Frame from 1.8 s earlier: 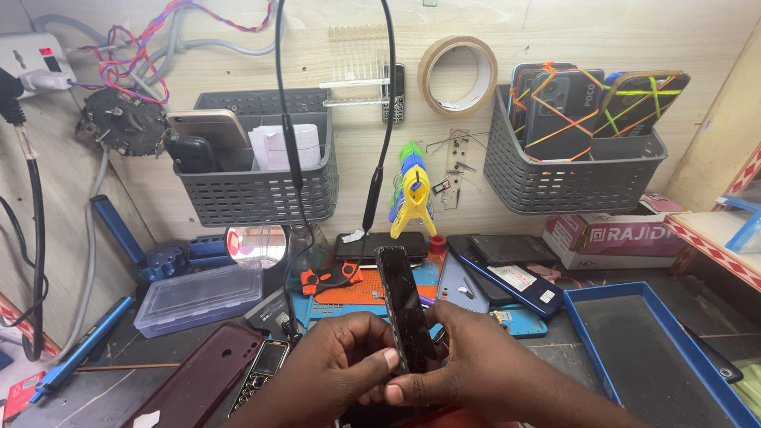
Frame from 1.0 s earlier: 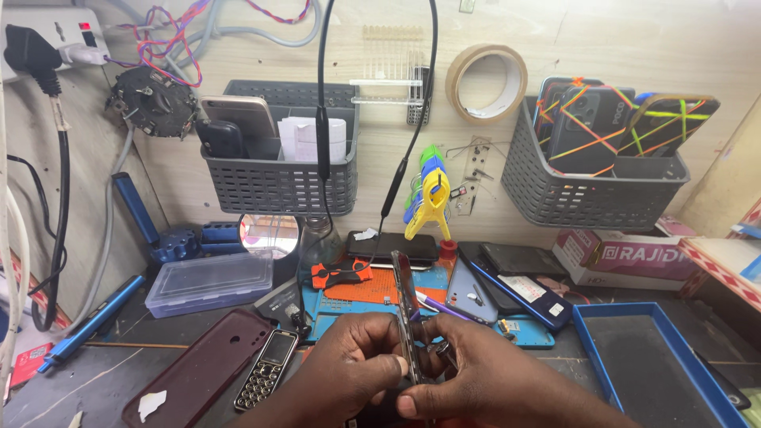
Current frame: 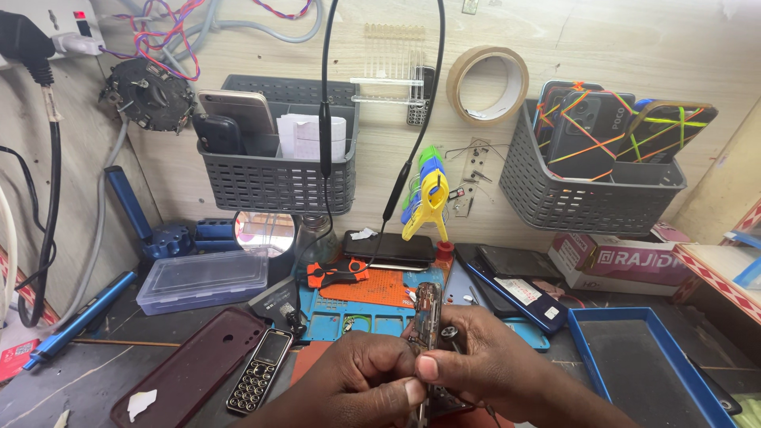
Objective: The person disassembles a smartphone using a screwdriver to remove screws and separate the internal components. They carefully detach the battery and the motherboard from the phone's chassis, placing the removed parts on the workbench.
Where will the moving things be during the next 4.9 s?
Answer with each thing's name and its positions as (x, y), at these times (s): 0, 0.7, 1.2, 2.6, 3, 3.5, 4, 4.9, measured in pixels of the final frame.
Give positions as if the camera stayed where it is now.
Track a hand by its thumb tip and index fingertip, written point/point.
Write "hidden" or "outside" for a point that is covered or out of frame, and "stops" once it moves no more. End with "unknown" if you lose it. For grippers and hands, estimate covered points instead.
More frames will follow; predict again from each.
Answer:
smartphone chassis: (424, 342) (441, 329) (432, 335) (422, 323) (422, 322) (418, 310) (389, 314) (366, 307)
white phone battery with yellow edges: hidden hidden hidden hidden hidden (417, 320) (391, 323) (375, 320)
silver precision screwdriver: (451, 338) (481, 329) (475, 337) (446, 357) (453, 359) (476, 400) (436, 337) hidden
left hand: (417, 388)/(408, 407) (404, 364)/(399, 360) (419, 389)/(417, 400) (414, 388)/(399, 417) (423, 388)/(415, 422) (390, 310)/(376, 325) (388, 301)/(356, 271) (387, 309)/(391, 300)
right hand: (432, 360)/(410, 360) (450, 302)/(438, 303) (436, 311)/(427, 313) (421, 411)/(392, 321) (434, 416)/(396, 332) (425, 336)/(405, 325) (401, 338)/(419, 334) (411, 322)/(420, 321)

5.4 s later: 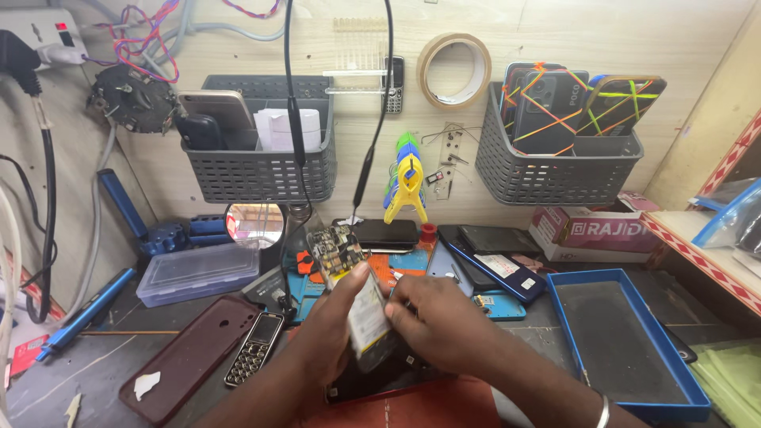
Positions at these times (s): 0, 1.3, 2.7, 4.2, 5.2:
smartphone chassis: (354, 297) (338, 285) (325, 283) (311, 284) (324, 281)
white phone battery with yellow edges: (366, 314) (341, 295) (333, 291) (323, 286) (348, 293)
silver precision screwdriver: hidden (427, 319) (387, 308) hidden (400, 354)
left hand: (356, 267)/(389, 289) (304, 244)/(366, 270) (299, 246)/(351, 267) (278, 248)/(331, 267) (326, 252)/(361, 270)
right hand: (389, 309)/(398, 308) (409, 306)/(405, 289) (374, 317)/(390, 295) (347, 358)/(359, 337) (367, 343)/(353, 316)

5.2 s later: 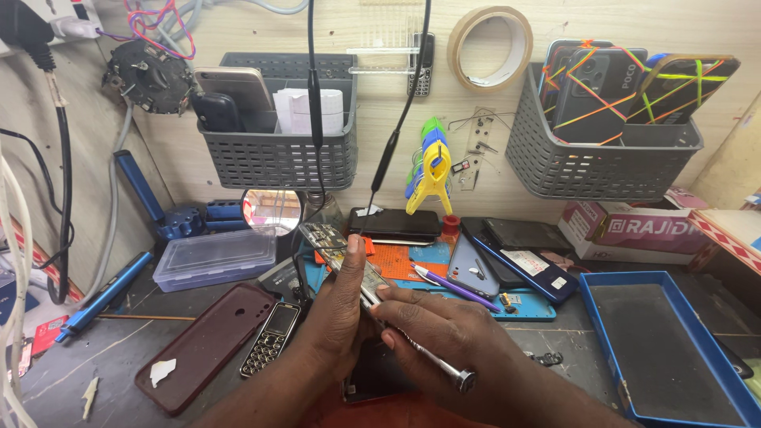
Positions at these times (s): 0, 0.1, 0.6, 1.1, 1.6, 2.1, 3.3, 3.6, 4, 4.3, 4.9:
smartphone chassis: (345, 271) (346, 271) (375, 293) (377, 290) (372, 278) (369, 290) (399, 331) (393, 320) (374, 301) (373, 301) (350, 285)
white phone battery with yellow edges: (371, 285) (372, 285) (407, 292) (409, 318) (436, 346) (439, 364) (409, 366) stops
silver precision screwdriver: (428, 354) (429, 354) (495, 284) (448, 319) (467, 298) (457, 312) (443, 324) (433, 342) (450, 374) (478, 290) (462, 294)
left hand: (348, 241)/(383, 260) (351, 240)/(387, 262) (354, 243)/(405, 283) (383, 265)/(406, 284) (346, 241)/(399, 265) (376, 256)/(399, 290) (423, 373)/(441, 355) (415, 353)/(439, 330) (344, 246)/(408, 268) (338, 242)/(407, 261) (331, 239)/(375, 259)
right hand: (393, 341)/(378, 311) (393, 341)/(380, 311) (451, 266)/(440, 255) (402, 344)/(424, 306) (416, 324)/(428, 295) (425, 339)/(438, 322) (404, 327)/(413, 293) (403, 329)/(409, 313) (432, 399)/(438, 385) (426, 283)/(439, 284) (440, 302)/(469, 303)

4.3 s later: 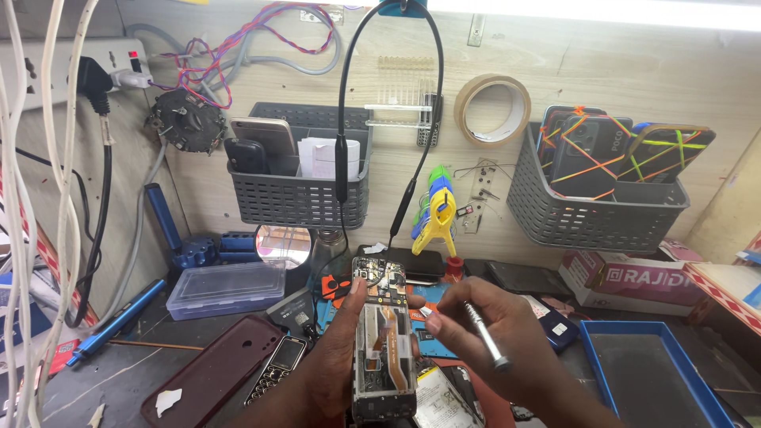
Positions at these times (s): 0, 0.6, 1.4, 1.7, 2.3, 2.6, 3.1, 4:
smartphone chassis: (382, 338) (359, 321) (366, 321) (394, 316) (403, 319) (403, 316) (396, 312) (402, 316)
silver precision screwdriver: (482, 332) (466, 335) hidden hidden hidden hidden hidden hidden
left hand: (351, 280)/(415, 300) (344, 276)/(384, 297) (371, 286)/(390, 323) (382, 295)/(399, 313) (394, 302)/(405, 322) (394, 303)/(405, 317) (390, 299)/(400, 308) (399, 304)/(404, 318)
right hand: (433, 322)/(445, 324) (445, 342)/(472, 344) (376, 376)/(379, 347) (413, 333)/(401, 330) (429, 333)/(408, 330) (424, 335)/(408, 335) (421, 331)/(403, 329) (426, 336)/(406, 333)

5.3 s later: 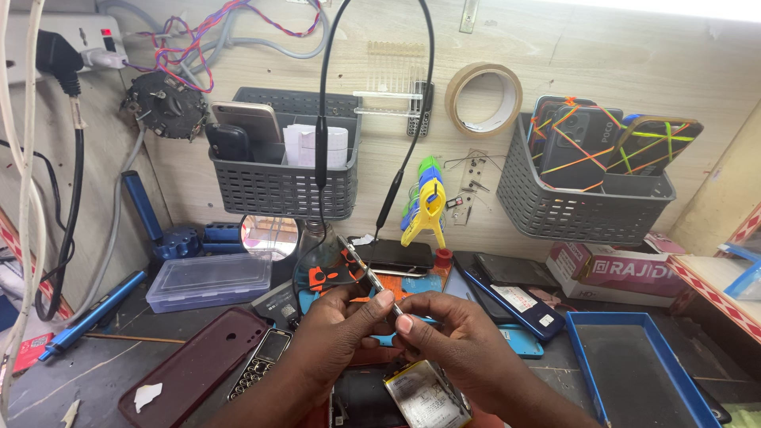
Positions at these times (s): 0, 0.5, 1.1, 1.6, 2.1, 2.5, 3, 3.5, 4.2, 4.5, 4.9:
smartphone chassis: (383, 295) (385, 299) (390, 302) (388, 308) (386, 310) (395, 305) (409, 289) (412, 288) stops
left hand: (385, 291)/(385, 298) (388, 295)/(394, 303) (398, 309)/(407, 316) (416, 356)/(424, 323) (418, 371)/(422, 334) (421, 366)/(420, 313) (421, 357)/(399, 295) (416, 357)/(402, 269) (406, 355)/(382, 269) (417, 355)/(386, 275) (408, 352)/(380, 277)
right hand: (405, 321)/(389, 317) (409, 317)/(389, 317) (414, 321)/(396, 321) (403, 324)/(396, 331) (396, 331)/(393, 336) (402, 322)/(399, 323) (425, 299)/(410, 308) (422, 302)/(407, 307) (412, 305)/(408, 315) stops

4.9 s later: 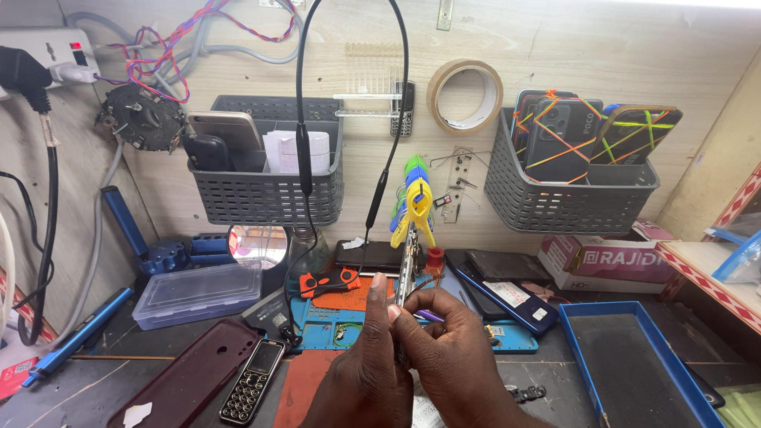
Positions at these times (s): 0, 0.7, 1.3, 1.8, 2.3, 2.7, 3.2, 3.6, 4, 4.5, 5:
smartphone chassis: (402, 291) (367, 308) (383, 332) (380, 335) stops
left hand: (398, 355)/(365, 281) (364, 308)/(372, 282) (372, 346)/(371, 263) (370, 347)/(371, 264) (370, 344)/(377, 272) (371, 341)/(370, 271) (376, 348)/(371, 261) (383, 350)/(366, 258) (382, 355)/(363, 261) stops
right hand: (394, 311)/(395, 316) (349, 389)/(393, 309) (423, 305)/(416, 284) (400, 331)/(418, 265) (398, 328)/(411, 275) (396, 326)/(406, 275) (417, 306)/(426, 272) (394, 335)/(403, 322) (392, 338)/(398, 321) (393, 336)/(397, 319) (392, 335)/(394, 314)

